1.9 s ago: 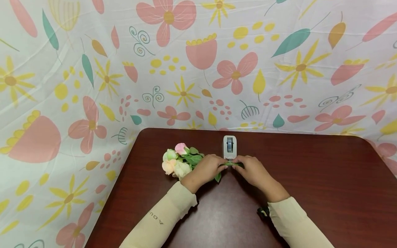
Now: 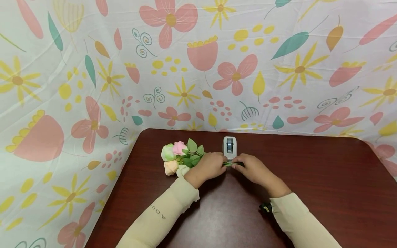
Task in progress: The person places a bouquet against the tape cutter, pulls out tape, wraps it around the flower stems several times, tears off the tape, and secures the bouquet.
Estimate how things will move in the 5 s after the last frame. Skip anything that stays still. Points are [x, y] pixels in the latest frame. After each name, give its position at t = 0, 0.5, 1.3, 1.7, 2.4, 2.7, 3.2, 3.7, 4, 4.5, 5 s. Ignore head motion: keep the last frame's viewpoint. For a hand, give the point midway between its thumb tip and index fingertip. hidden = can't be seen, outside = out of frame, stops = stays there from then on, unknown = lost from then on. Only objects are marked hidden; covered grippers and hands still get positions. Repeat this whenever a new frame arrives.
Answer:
bouquet of artificial roses: [187, 160] [187, 161] [187, 160] [187, 160] [188, 164] [188, 164] [187, 164] [188, 165] stops

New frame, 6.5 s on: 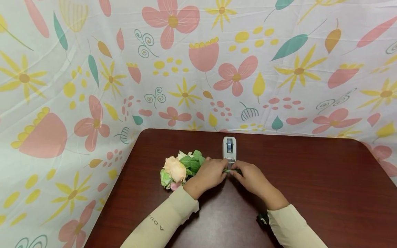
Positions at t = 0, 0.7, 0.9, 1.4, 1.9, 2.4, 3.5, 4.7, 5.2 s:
bouquet of artificial roses: [187, 169] [186, 168] [186, 168] [187, 167] [188, 165] [188, 163] [187, 159] [187, 162] [186, 163]

